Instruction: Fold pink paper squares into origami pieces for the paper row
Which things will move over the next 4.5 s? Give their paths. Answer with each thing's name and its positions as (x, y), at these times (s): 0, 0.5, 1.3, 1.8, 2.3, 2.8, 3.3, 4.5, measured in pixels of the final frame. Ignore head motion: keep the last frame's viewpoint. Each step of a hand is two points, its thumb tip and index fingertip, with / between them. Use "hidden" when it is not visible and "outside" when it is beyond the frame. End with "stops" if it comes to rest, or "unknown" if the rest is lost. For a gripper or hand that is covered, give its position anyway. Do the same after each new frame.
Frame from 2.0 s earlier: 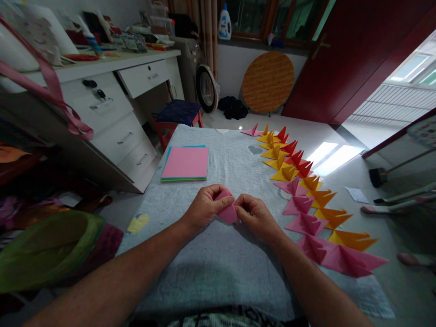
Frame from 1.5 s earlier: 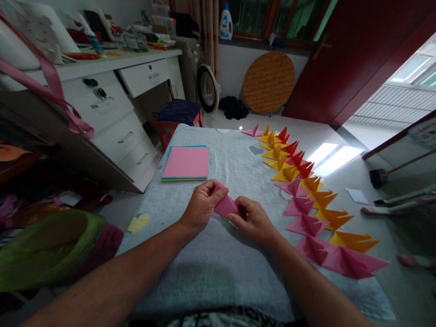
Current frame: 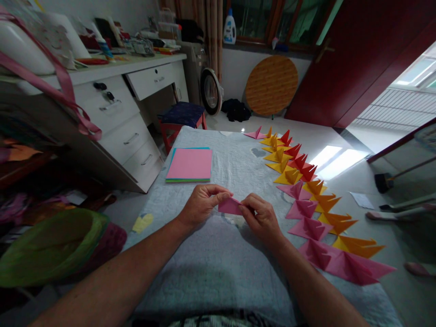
folded pink origami paper: (230, 206) (233, 206) (236, 194) (236, 191) (236, 193) (236, 188) (237, 192) (234, 193)
left hand: (233, 194)/(232, 195) (234, 195)/(237, 187) (235, 197)/(228, 178) (233, 200)/(227, 184) (236, 205)/(239, 201) (230, 199)/(238, 199) (233, 200)/(242, 198) (236, 203)/(232, 202)
right hand: (241, 206)/(240, 214) (240, 203)/(242, 211) (243, 198)/(243, 195) (244, 198)/(247, 185) (245, 196)/(249, 186) (249, 195)/(253, 192) (249, 197)/(250, 195) (244, 205)/(238, 200)

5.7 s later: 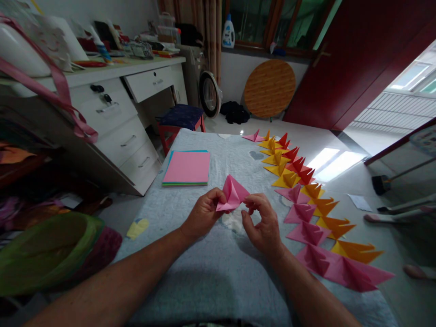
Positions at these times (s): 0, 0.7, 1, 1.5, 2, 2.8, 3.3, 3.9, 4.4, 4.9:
folded pink origami paper: (232, 194) (234, 198) (234, 198) (235, 197) (238, 208) (236, 210) (238, 216) (231, 199) (232, 199) (231, 195)
left hand: (234, 208)/(224, 206) (237, 211)/(234, 211) (236, 211)/(230, 217) (237, 210)/(233, 214) (240, 219)/(233, 224) (244, 223)/(238, 213) (243, 222)/(227, 228) (238, 210)/(234, 212) (233, 205)/(231, 210) (232, 207)/(226, 187)
right hand: (246, 212)/(243, 201) (240, 208)/(236, 210) (239, 209)/(235, 209) (248, 200)/(245, 203) (239, 205)/(242, 211) (237, 208)/(240, 215) (238, 206)/(242, 212) (232, 212)/(236, 209) (238, 209)/(235, 211) (242, 209)/(240, 192)

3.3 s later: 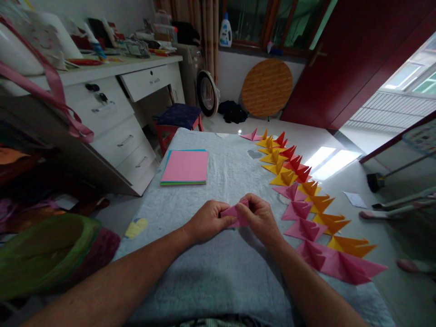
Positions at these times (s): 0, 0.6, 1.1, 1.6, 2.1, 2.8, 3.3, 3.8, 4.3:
folded pink origami paper: (236, 213) (230, 197) (231, 197) (229, 193) (231, 194) (231, 197) stops
left hand: (241, 220)/(225, 226) (236, 208)/(232, 210) (232, 203)/(230, 208) (230, 205)/(225, 186) (229, 204)/(231, 203) (229, 206)/(235, 208) (229, 207)/(237, 207) (231, 210)/(242, 208) (231, 211)/(237, 212)
right hand: (237, 204)/(241, 210) (231, 210)/(235, 207) (236, 207)/(233, 209) (241, 207)/(238, 190) (241, 208)/(238, 199) (245, 201)/(242, 202) (245, 204)/(239, 203) (244, 205)/(235, 200) (245, 206)/(241, 202)

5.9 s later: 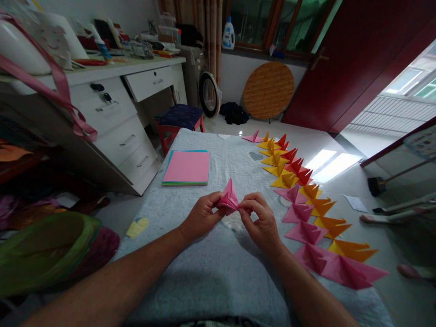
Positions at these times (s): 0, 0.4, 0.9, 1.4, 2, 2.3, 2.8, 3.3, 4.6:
folded pink origami paper: (229, 198) (229, 200) (231, 203) (233, 208) (239, 218) (231, 204) (232, 207) (228, 203) (230, 199)
left hand: (231, 209)/(231, 210) (233, 210)/(229, 214) (236, 213)/(234, 217) (238, 219)/(235, 224) (243, 231)/(240, 238) (238, 216)/(238, 218) (237, 220)/(237, 222) (235, 213)/(232, 213) (232, 206)/(227, 191)
right hand: (241, 209)/(237, 210) (237, 212)/(234, 208) (242, 211)/(238, 211) (237, 207)/(238, 214) (244, 200)/(248, 211) (241, 202)/(244, 220) (239, 217)/(238, 219) (232, 213)/(238, 215) (238, 206)/(239, 217)

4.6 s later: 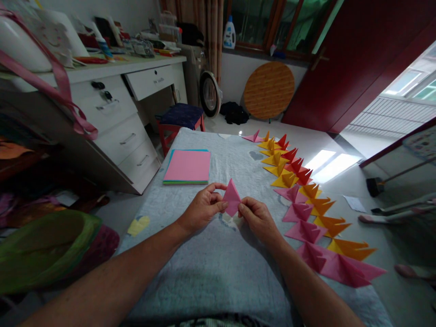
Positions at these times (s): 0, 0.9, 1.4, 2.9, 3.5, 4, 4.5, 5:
folded pink origami paper: (231, 198) (231, 209) (228, 219) (230, 211) (228, 212) (230, 209) (230, 209) (225, 208)
left hand: (233, 205)/(228, 190) (223, 209)/(228, 209) (224, 220)/(230, 215) (224, 204)/(228, 201) (224, 206)/(225, 209) (220, 220)/(225, 216) (219, 218)/(220, 219) (223, 199)/(221, 211)
right hand: (239, 205)/(240, 216) (243, 207)/(239, 209) (240, 218)/(231, 215) (238, 206)/(238, 205) (238, 213)/(230, 215) (234, 218)/(230, 216) (241, 212)/(239, 216) (238, 214)/(234, 209)

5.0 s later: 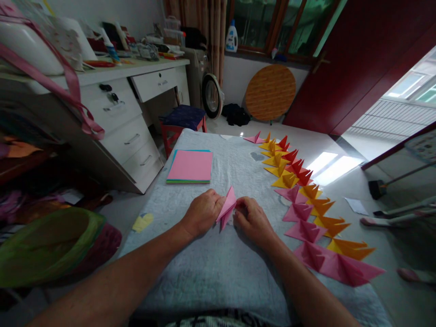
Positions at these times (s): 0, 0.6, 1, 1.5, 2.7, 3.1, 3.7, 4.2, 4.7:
left hand: (225, 197)/(222, 209) (223, 205)/(225, 195) (227, 207)/(233, 210) (231, 199)/(229, 192) (224, 219)/(235, 213) (226, 206)/(227, 211) (225, 205)/(227, 204) (223, 216)/(226, 213) (219, 219)/(223, 217)

